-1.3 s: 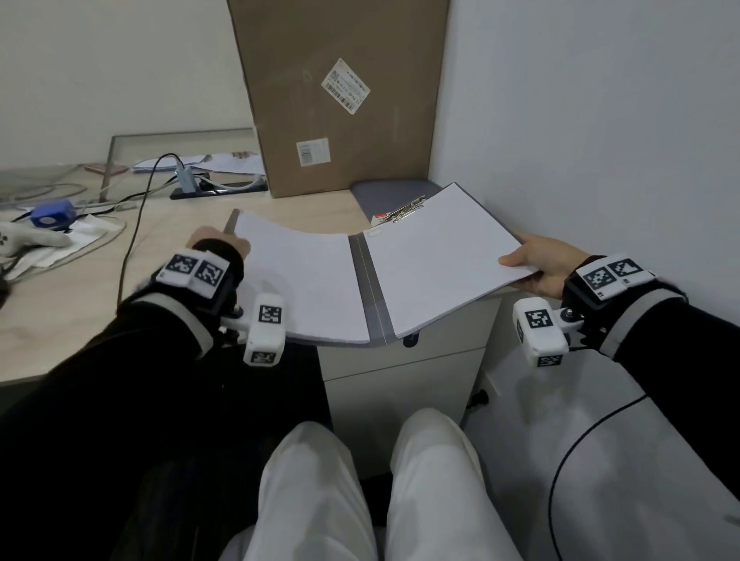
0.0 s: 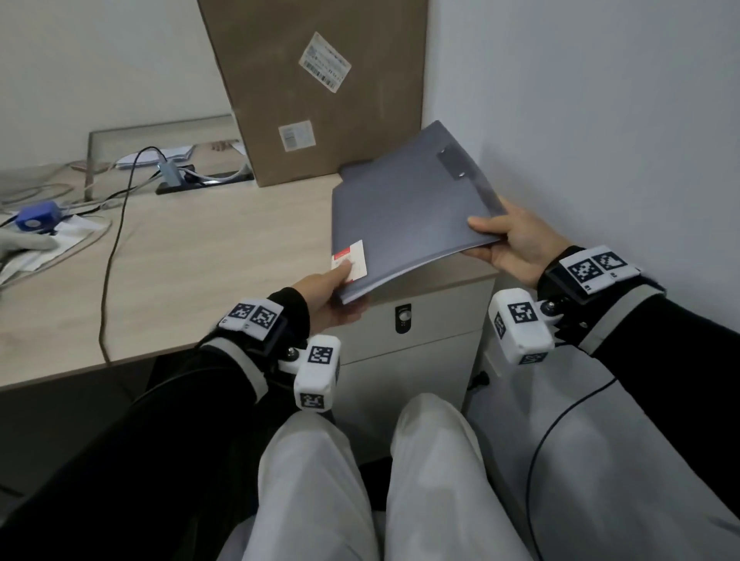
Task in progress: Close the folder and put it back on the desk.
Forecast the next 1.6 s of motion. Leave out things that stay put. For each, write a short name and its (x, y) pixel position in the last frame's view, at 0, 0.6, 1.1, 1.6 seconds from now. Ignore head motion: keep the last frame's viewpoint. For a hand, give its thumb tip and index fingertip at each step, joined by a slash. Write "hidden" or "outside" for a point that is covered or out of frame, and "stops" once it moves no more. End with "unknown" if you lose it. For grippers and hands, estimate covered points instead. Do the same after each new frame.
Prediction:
gray folder with white papers: (409, 212) (395, 179) (400, 180) (401, 177)
left hand: (352, 266)/(359, 285) (358, 207)/(362, 215) (365, 198)/(356, 206) (367, 204)/(358, 202)
right hand: (466, 223)/(459, 189) (445, 193)/(447, 184) (427, 199)/(433, 202) (418, 201)/(427, 201)

